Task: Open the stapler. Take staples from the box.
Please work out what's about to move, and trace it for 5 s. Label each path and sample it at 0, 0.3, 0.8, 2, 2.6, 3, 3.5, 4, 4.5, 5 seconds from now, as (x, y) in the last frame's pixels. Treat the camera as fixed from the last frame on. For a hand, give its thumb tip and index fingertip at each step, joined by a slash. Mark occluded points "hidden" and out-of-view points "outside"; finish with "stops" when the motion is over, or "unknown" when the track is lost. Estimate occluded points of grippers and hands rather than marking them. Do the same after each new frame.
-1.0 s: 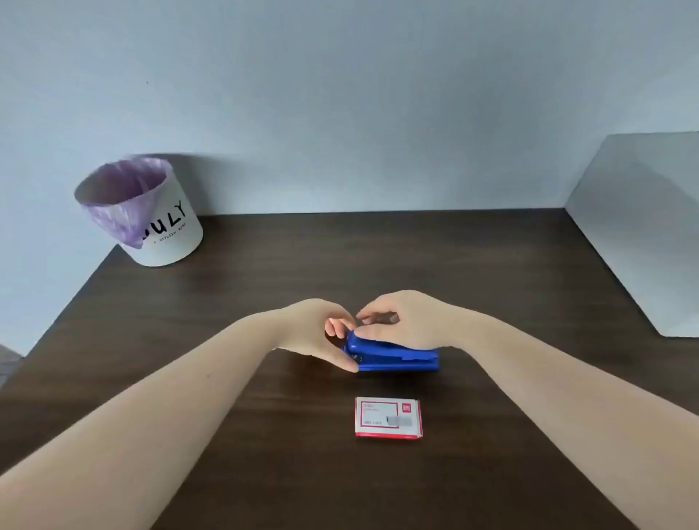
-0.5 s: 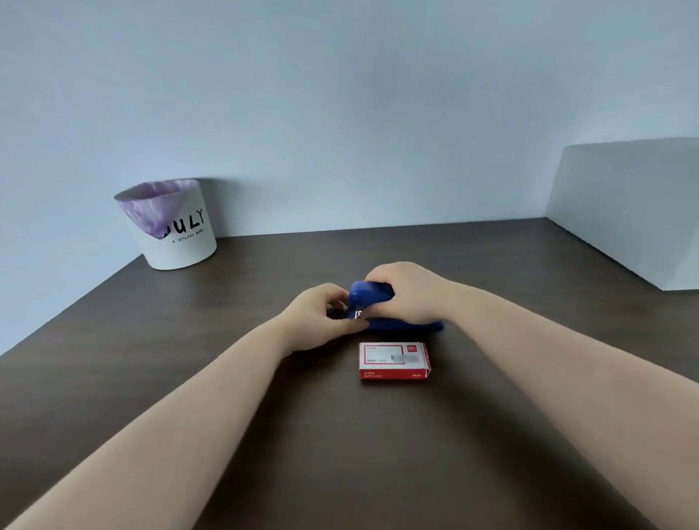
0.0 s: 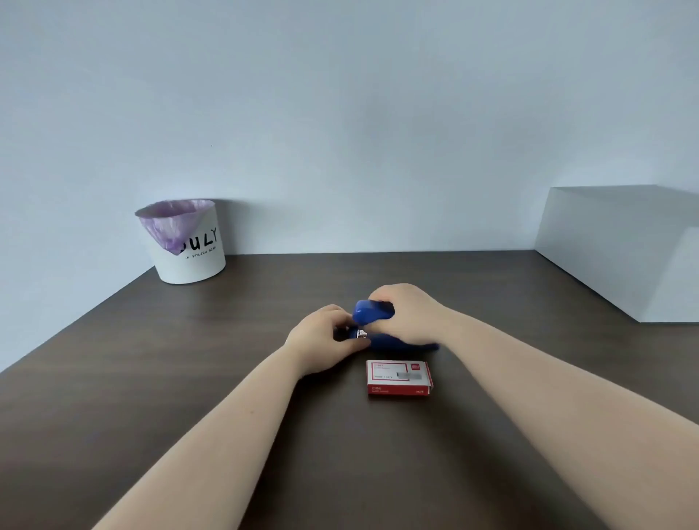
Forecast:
blue stapler: (390, 332) (393, 328) (406, 329) stops
red and white staple box: (399, 377) (399, 377) (399, 377) (396, 370) (389, 349) (388, 351) (389, 352) (389, 352) (390, 360) (391, 364)
silver strip of staples: hidden hidden hidden hidden (428, 358) (424, 361) (420, 339) (437, 324) (418, 343) (429, 303)
left hand: (369, 338)/(362, 330) (355, 341)/(349, 329) (355, 342)/(348, 330) (392, 396)/(388, 360) (379, 370)/(379, 337) (375, 366)/(377, 340) (378, 367)/(379, 341) (378, 367)/(376, 341) (388, 380)/(384, 353) (353, 305)/(356, 315)
right hand: (364, 324)/(374, 317) (394, 282)/(401, 268) (467, 317)/(462, 310) (418, 385)/(417, 365) (443, 371)/(441, 340) (429, 358)/(428, 361) (424, 342)/(423, 341) (447, 325)/(442, 327) (425, 344)/(419, 343) (437, 302)/(429, 304)

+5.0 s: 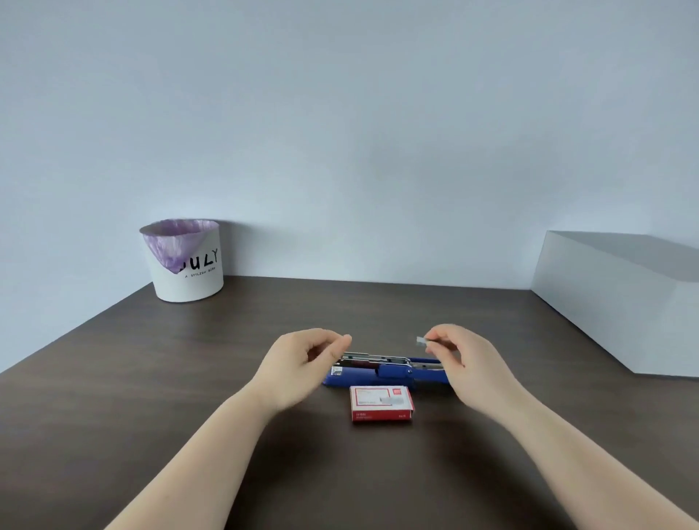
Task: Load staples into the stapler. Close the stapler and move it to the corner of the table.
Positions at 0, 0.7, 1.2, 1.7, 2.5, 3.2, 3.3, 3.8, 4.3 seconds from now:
blue stapler: (391, 370) (381, 371) (380, 371) (380, 371) (390, 370) (391, 367) (390, 367) (374, 363) (370, 362)
silver strip of staples: (423, 341) (376, 356) (371, 358) hidden hidden hidden hidden hidden hidden
left hand: (347, 339)/(349, 348) (341, 378)/(344, 363) (340, 379)/(344, 364) (342, 379)/(345, 365) (340, 378)/(345, 363) (339, 378)/(342, 363) (339, 377)/(343, 362) (340, 379)/(340, 361) (340, 375)/(339, 355)
right hand: (431, 341)/(423, 342) (382, 345)/(373, 349) (373, 355)/(365, 354) (393, 353)/(389, 370) (422, 381)/(423, 356) (439, 352)/(435, 325) (433, 344)/(428, 309) (361, 340)/(353, 319) (390, 371)/(388, 343)

